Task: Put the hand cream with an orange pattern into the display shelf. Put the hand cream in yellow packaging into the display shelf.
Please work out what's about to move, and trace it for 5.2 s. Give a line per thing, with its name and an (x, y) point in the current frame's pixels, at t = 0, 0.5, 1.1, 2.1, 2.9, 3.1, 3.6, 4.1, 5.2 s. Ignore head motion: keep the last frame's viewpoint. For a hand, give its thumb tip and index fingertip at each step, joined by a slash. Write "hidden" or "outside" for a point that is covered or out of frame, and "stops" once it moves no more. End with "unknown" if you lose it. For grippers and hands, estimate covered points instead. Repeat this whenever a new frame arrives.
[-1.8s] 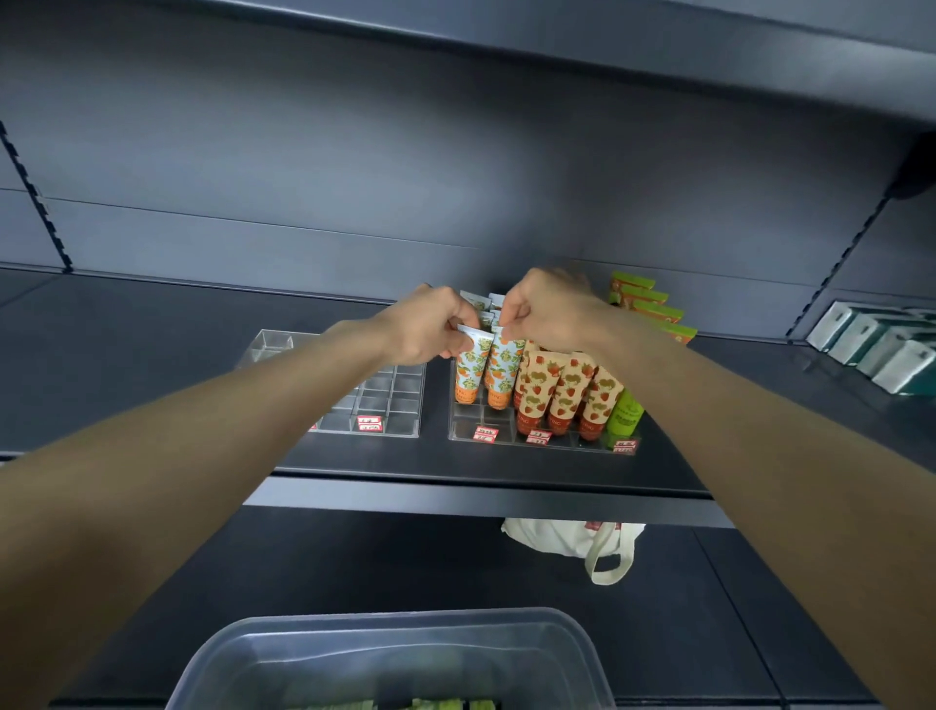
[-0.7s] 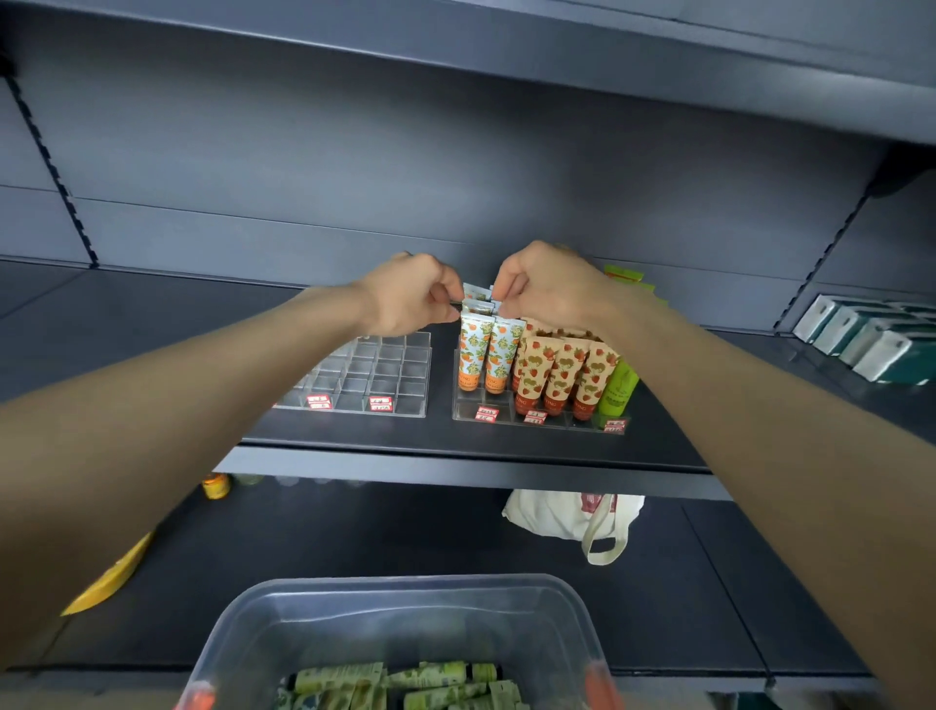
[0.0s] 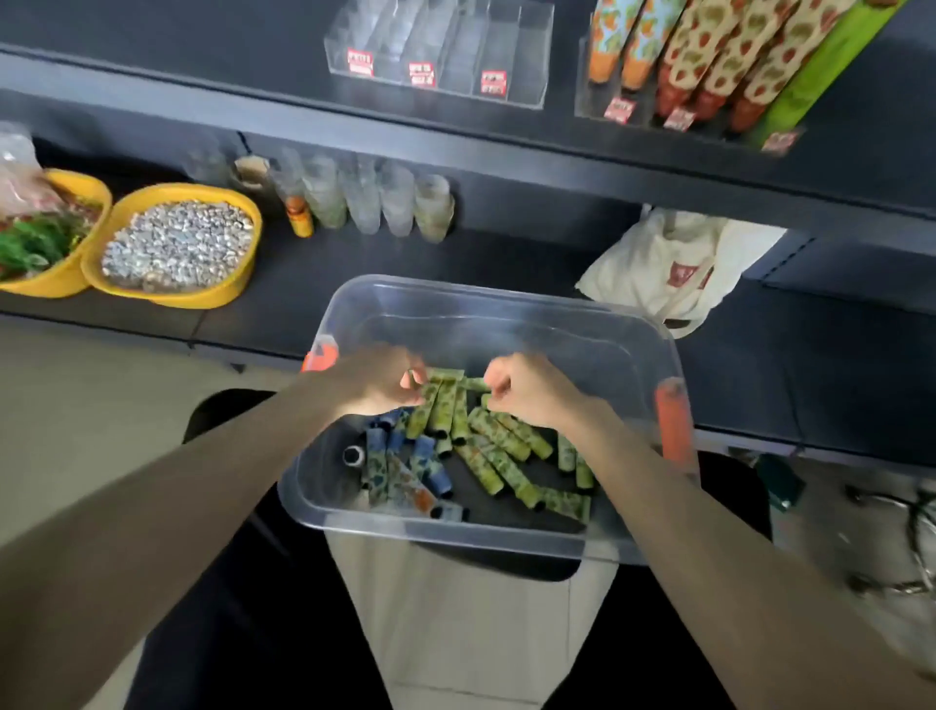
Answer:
orange-patterned hand cream tube: (411, 490) (415, 492) (424, 435) (615, 32) (626, 10) (620, 32) (617, 37) (614, 48) (614, 48)
orange-patterned hand cream tube: hidden hidden (489, 456) outside (666, 10) (662, 38) (662, 40) (651, 56) (651, 56)
yellow hand cream tube: hidden hidden hidden hidden hidden hidden hidden (450, 369) (435, 404)
yellow hand cream tube: hidden hidden hidden hidden hidden hidden hidden (475, 370) (447, 413)
left hand: (423, 395)/(422, 389) (394, 474)/(410, 475) (411, 439)/(415, 431) (615, 38)/(613, 15) outside outside outside (577, 23)/(582, 8) (434, 402)/(417, 416)
right hand: (493, 403)/(485, 387) (451, 511)/(465, 496) (500, 496)/(492, 452) outside outside outside outside (660, 2)/outside (436, 400)/(449, 418)

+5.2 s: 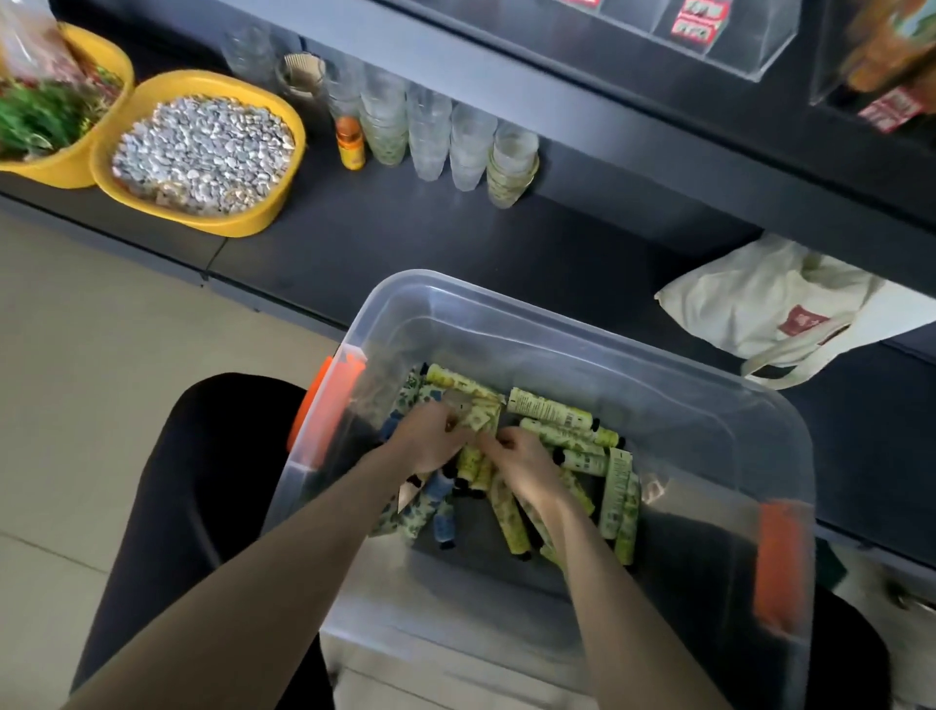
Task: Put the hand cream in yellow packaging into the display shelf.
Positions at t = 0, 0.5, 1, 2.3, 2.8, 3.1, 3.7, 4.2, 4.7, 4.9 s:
yellow hand cream tube: (472, 436) (457, 436) (554, 166) outside outside outside stops
yellow hand cream tube: (487, 461) (502, 462) (773, 189) outside outside outside stops
yellow hand cream tube: hidden hidden (488, 476) (488, 476) (488, 476) (488, 476) (485, 452) (481, 472) (531, 200) outside
yellow hand cream tube: hidden hidden (541, 499) (541, 499) (541, 499) (541, 499) (525, 471) (521, 482) (656, 240) outside
left hand: (469, 427)/(447, 443) (467, 433)/(458, 409) (580, 155)/(567, 147) outside outside (577, 68)/(585, 69) (495, 457)/(476, 451) (486, 461)/(477, 464) (543, 186)/(540, 167) outside
right hand: (473, 427)/(483, 450) (489, 440)/(505, 418) (701, 170)/(718, 143) outside outside (721, 40)/(699, 13) (514, 484)/(527, 460) (518, 477)/(524, 469) (644, 230)/(657, 193) outside

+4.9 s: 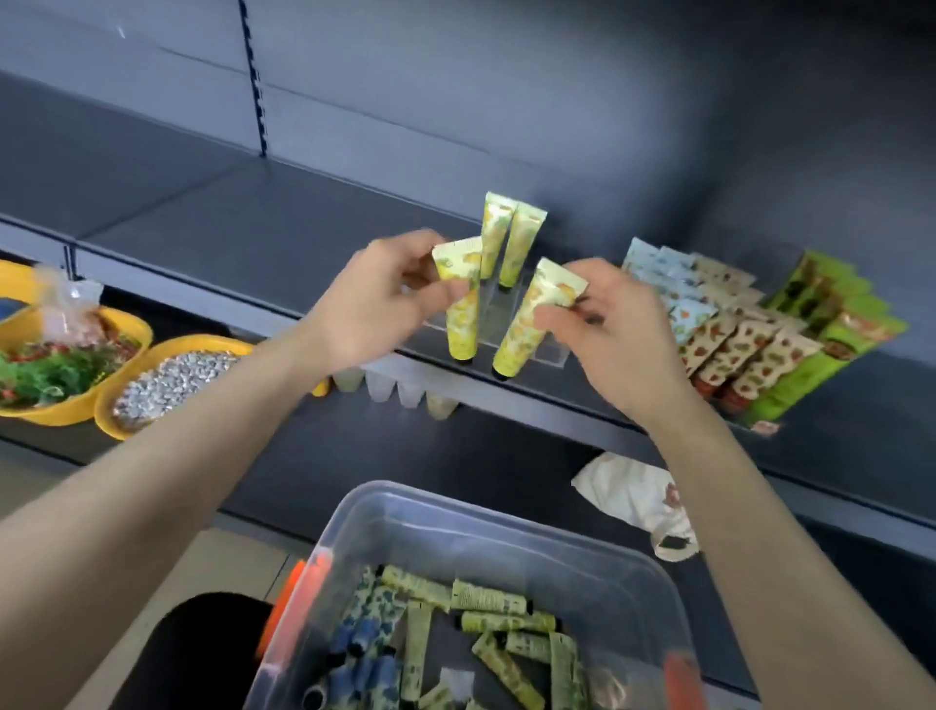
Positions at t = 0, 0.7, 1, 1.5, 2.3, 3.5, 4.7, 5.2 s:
yellow hand cream tube: (461, 297) (496, 234) (490, 243) (491, 244) (496, 222) stops
yellow hand cream tube: (534, 318) (526, 246) (521, 257) (519, 256) (525, 229) stops
yellow hand cream tube: outside outside outside outside outside outside (485, 234) (488, 239)
yellow hand cream tube: (507, 670) (507, 670) (507, 670) (507, 670) (507, 670) (496, 682) (528, 241) (515, 265)
left hand: (471, 284)/(458, 283) (499, 227)/(502, 216) (495, 232)/(504, 217) (495, 233)/(504, 213) (456, 491)/(461, 479) outside/(444, 681) (492, 229)/(483, 213) (493, 230)/(497, 222)
right hand: (537, 312)/(538, 290) (536, 229)/(533, 221) (529, 235)/(527, 224) (531, 230)/(523, 216) (510, 492)/(503, 473) (493, 682)/(491, 663) (540, 230)/(534, 220) (524, 246)/(515, 237)

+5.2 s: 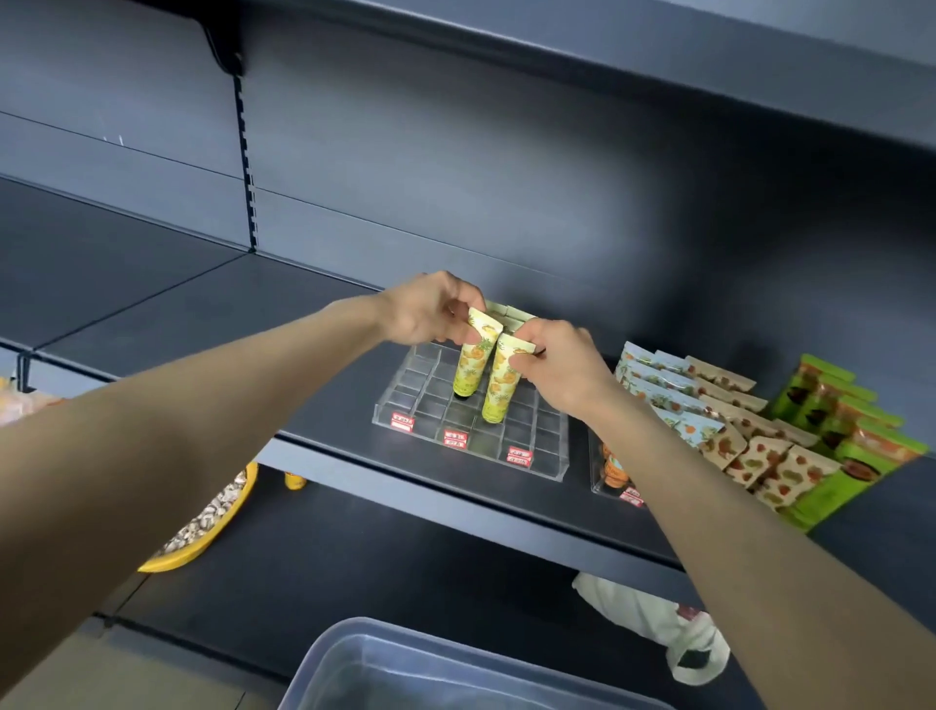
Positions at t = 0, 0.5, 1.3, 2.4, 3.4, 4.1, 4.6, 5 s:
yellow hand cream tube: (475, 353) (470, 369) stops
light green hand cream tube: hidden hidden hidden hidden outside (512, 361) (579, 296) (545, 343)
light green hand cream tube: outside outside outside outside outside (649, 433) (614, 321) (577, 350)
left hand: (481, 340)/(485, 332) (476, 355)/(482, 340) (475, 441)/(482, 419) outside outside (537, 410)/(525, 379) (609, 277)/(601, 274) (576, 314)/(578, 312)
right hand: (513, 354)/(504, 344) (519, 353)/(512, 334) (553, 453)/(542, 431) outside outside (640, 388)/(683, 425) (625, 291)/(625, 286) (598, 325)/(594, 325)

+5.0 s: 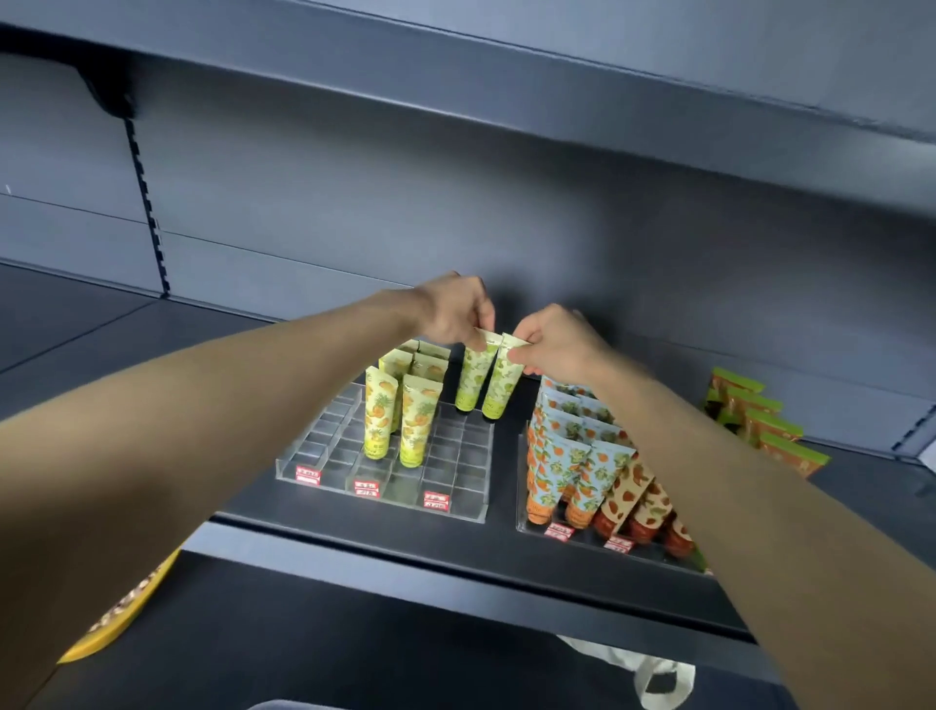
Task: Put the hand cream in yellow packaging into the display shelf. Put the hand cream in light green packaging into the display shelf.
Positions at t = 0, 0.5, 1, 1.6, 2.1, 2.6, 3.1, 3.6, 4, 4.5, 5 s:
light green hand cream tube: (475, 372) (468, 374) (461, 392) stops
light green hand cream tube: (505, 378) (494, 384) (489, 394) (487, 391) (489, 382) stops
light green hand cream tube: outside outside outside outside outside outside outside outside outside outside (378, 594)
light green hand cream tube: outside outside outside outside outside outside outside outside outside outside (528, 567)
left hand: (487, 345)/(491, 342) (478, 352)/(482, 350) (468, 369)/(477, 363) (467, 360)/(478, 346) (451, 421)/(459, 405) outside outside outside outside outside (377, 602)/(382, 571)
right hand: (512, 354)/(508, 355) (495, 361)/(493, 355) (494, 364)/(489, 359) (497, 361)/(492, 352) (513, 411)/(499, 397) outside outside outside outside outside (526, 611)/(533, 597)

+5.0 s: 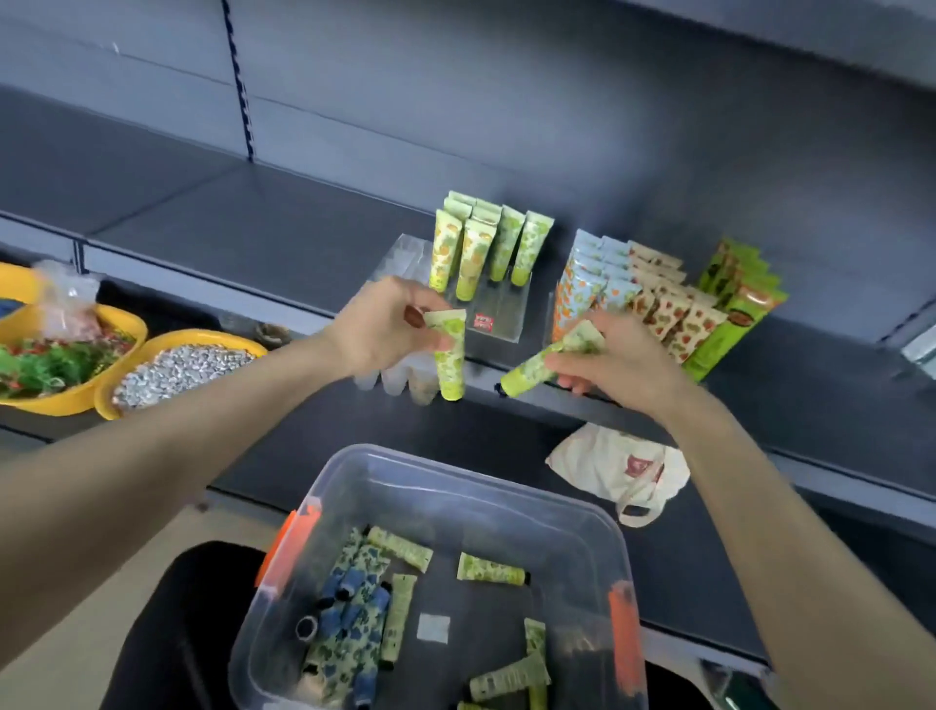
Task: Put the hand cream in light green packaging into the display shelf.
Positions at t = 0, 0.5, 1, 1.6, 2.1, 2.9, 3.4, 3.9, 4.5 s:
light green hand cream tube: (449, 353) (522, 230) (504, 256) (502, 260) stops
light green hand cream tube: (550, 360) (555, 228) (531, 265) stops
light green hand cream tube: (509, 678) hidden hidden hidden hidden (495, 675) outside (436, 544) (480, 294)
light green hand cream tube: (537, 659) (537, 659) (537, 659) (537, 659) (537, 659) (532, 643) (496, 690) (504, 567) (557, 296)
left hand: (454, 343)/(456, 328) (532, 215)/(540, 196) (519, 231)/(527, 223) (522, 221)/(527, 224) (514, 239)/(520, 238) (483, 672)/(477, 646) outside/(450, 690) (445, 560)/(442, 543) (494, 299)/(467, 289)
right hand: (549, 359)/(554, 354) (565, 199)/(562, 190) (543, 230)/(538, 223) (537, 231)/(529, 227) (553, 254)/(538, 245) (510, 648)/(530, 616) (468, 688)/(483, 688) (482, 556)/(490, 559) (547, 278)/(545, 280)

